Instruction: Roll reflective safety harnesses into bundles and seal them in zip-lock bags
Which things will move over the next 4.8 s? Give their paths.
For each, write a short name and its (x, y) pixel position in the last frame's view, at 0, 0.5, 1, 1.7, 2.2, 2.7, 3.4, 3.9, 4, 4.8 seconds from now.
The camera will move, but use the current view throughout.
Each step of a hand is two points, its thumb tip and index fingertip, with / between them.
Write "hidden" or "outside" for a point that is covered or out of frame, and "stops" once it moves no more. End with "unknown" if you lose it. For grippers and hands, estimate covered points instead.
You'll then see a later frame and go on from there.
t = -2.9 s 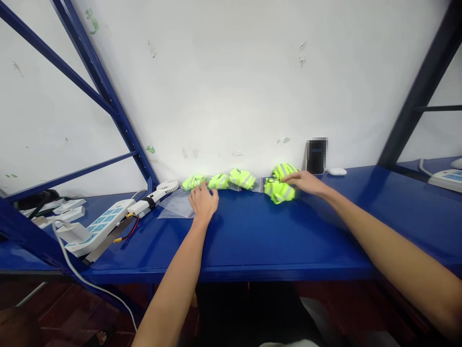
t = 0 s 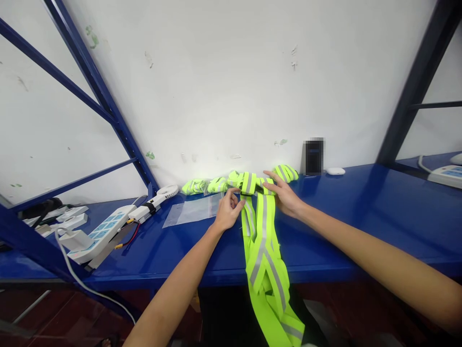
neon yellow reflective harness: (263, 246) (256, 249) (262, 251) (256, 251) (257, 252) (258, 251) (255, 253) (252, 251) (253, 250) (254, 245)
left hand: (244, 200)/(240, 192) (239, 193)/(238, 204) (253, 215)/(245, 211) (238, 196)/(238, 193) (241, 199)/(242, 196) (244, 198)/(243, 195) (246, 202)/(241, 193) (242, 197)/(240, 195) (242, 197)/(241, 195) (235, 191)/(238, 188)
right hand: (263, 184)/(261, 173) (254, 202)/(249, 200) (256, 197)/(250, 190) (247, 194)/(245, 190) (251, 198)/(249, 188) (254, 197)/(248, 183) (255, 200)/(247, 183) (245, 201)/(242, 186) (245, 198)/(242, 186) (248, 194)/(247, 178)

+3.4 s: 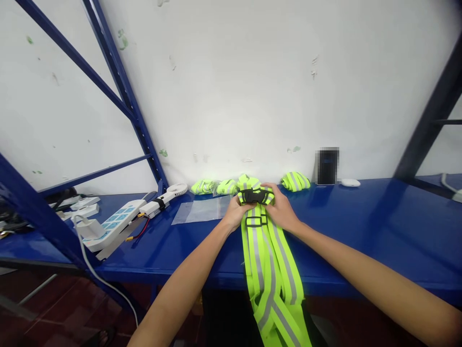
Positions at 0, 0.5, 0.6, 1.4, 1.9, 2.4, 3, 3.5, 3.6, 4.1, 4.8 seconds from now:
neon yellow reflective harness: (269, 258) (265, 255) (265, 255) (263, 250) (261, 250) (262, 252) (259, 255) (259, 256) (258, 255) (264, 248) (262, 249)
left hand: (258, 206)/(253, 197) (254, 201)/(252, 198) (254, 201)/(252, 198) (248, 193)/(251, 191) (253, 198)/(254, 200) (259, 205)/(258, 200) (255, 202)/(252, 195) (257, 205)/(254, 196) (257, 205)/(253, 196) (261, 205)/(261, 201) (251, 193)/(255, 194)
right hand: (267, 205)/(260, 187) (258, 205)/(255, 189) (259, 202)/(255, 189) (262, 198)/(261, 182) (263, 196)/(268, 179) (266, 194)/(264, 187) (260, 198)/(258, 193) (263, 202)/(259, 191) (263, 201)/(260, 191) (264, 196)/(265, 184) (263, 201)/(261, 192)

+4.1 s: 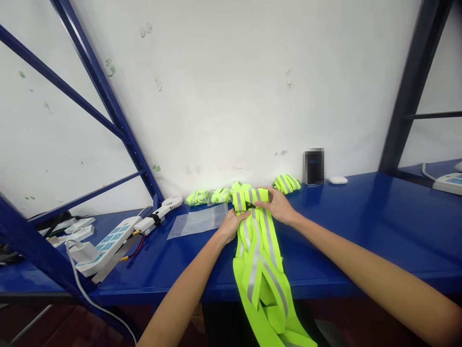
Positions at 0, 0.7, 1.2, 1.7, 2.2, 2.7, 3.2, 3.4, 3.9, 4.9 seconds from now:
neon yellow reflective harness: (258, 255) (257, 256) (254, 251) (254, 242) (252, 240) (255, 241) (256, 239) (252, 237) (254, 235) (253, 228)
left hand: (252, 212)/(253, 208) (242, 201)/(246, 201) (241, 204)/(233, 192) (245, 209)/(238, 194) (244, 211)/(238, 196) (245, 213)/(239, 198) (249, 218)/(240, 199) (247, 214)/(238, 197) (236, 200)/(231, 189) (240, 202)/(237, 194)
right hand: (254, 203)/(254, 190) (254, 208)/(251, 199) (252, 210)/(253, 192) (253, 208)/(252, 190) (252, 209)/(249, 198) (255, 209)/(253, 194) (254, 207)/(249, 195) (253, 208)/(247, 193) (253, 206)/(250, 191) (256, 209)/(248, 201)

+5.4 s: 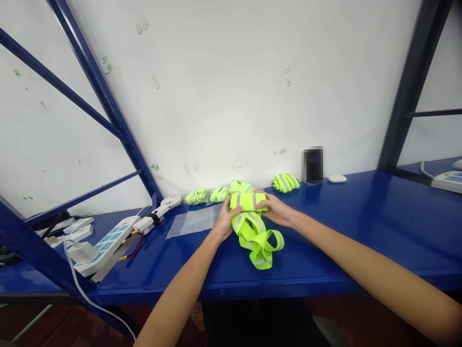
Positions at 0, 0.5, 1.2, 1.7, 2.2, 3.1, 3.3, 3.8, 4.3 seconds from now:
neon yellow reflective harness: (252, 222) (247, 218) (253, 214) (250, 215) (249, 219) (248, 210) (249, 209) (243, 203) (248, 204)
left hand: (244, 207)/(236, 193) (239, 204)/(233, 188) (245, 206)/(248, 205) (254, 219)/(250, 209) (250, 216)/(249, 206) (242, 206)/(230, 190) (243, 209)/(233, 192) (237, 211)/(228, 193) (243, 217)/(236, 196)
right hand: (255, 207)/(251, 191) (251, 206)/(248, 197) (254, 203)/(254, 190) (252, 207)/(251, 196) (253, 211)/(243, 201) (251, 207)/(250, 195) (252, 206)/(250, 194) (251, 224)/(250, 182) (251, 210)/(250, 192)

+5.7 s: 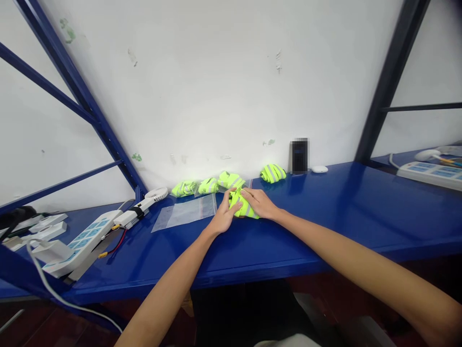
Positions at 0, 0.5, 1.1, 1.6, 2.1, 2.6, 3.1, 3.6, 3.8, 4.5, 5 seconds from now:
neon yellow reflective harness: (244, 203) (250, 198) (249, 198) (247, 203) (251, 201) (248, 204) (249, 207) (248, 206) (244, 203) (238, 198) (235, 199)
clear zip-lock bag: (193, 208) (199, 207) (209, 207) (210, 202) (215, 202) (211, 200) (213, 201) (217, 202) stops
left hand: (243, 205)/(239, 190) (216, 198)/(212, 194) (225, 204)/(225, 210) (229, 198)/(229, 204) (246, 213)/(246, 203) (242, 211)/(246, 189) (245, 212)/(250, 192) (243, 213)/(246, 192) (239, 211)/(242, 191) (238, 207)/(238, 188) (239, 204)/(238, 191)
right hand: (242, 192)/(241, 200) (250, 184)/(257, 196) (250, 184)/(257, 194) (246, 189)/(255, 200) (250, 187)/(248, 186) (249, 187)/(245, 191) (249, 188)/(248, 192) (248, 188)/(247, 191) (245, 193)/(247, 191) (243, 196)/(238, 194) (244, 197)/(237, 195)

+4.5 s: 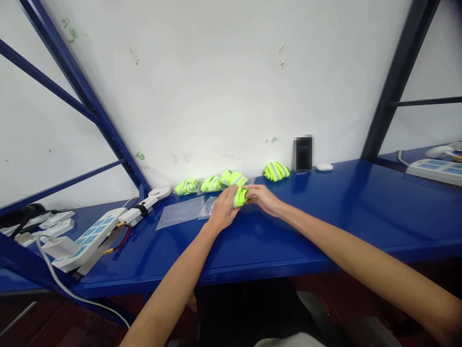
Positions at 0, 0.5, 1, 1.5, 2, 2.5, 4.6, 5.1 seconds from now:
neon yellow reflective harness: (240, 197) (237, 198) (229, 206) (218, 205) (230, 212) (241, 225) stops
clear zip-lock bag: (219, 202) (218, 203) (218, 205) (218, 205) (230, 212) (241, 224) stops
left hand: (240, 205)/(240, 186) (241, 203)/(239, 189) (239, 202)/(242, 193) (246, 207)/(252, 192) (234, 194)/(236, 190) (236, 202)/(232, 204) unknown
right hand: (245, 195)/(240, 193) (246, 196)/(239, 193) (248, 205)/(235, 202) (243, 208)/(239, 208) (245, 204)/(242, 206) (249, 206)/(246, 202) (242, 199)/(242, 203) (241, 200)/(241, 204)

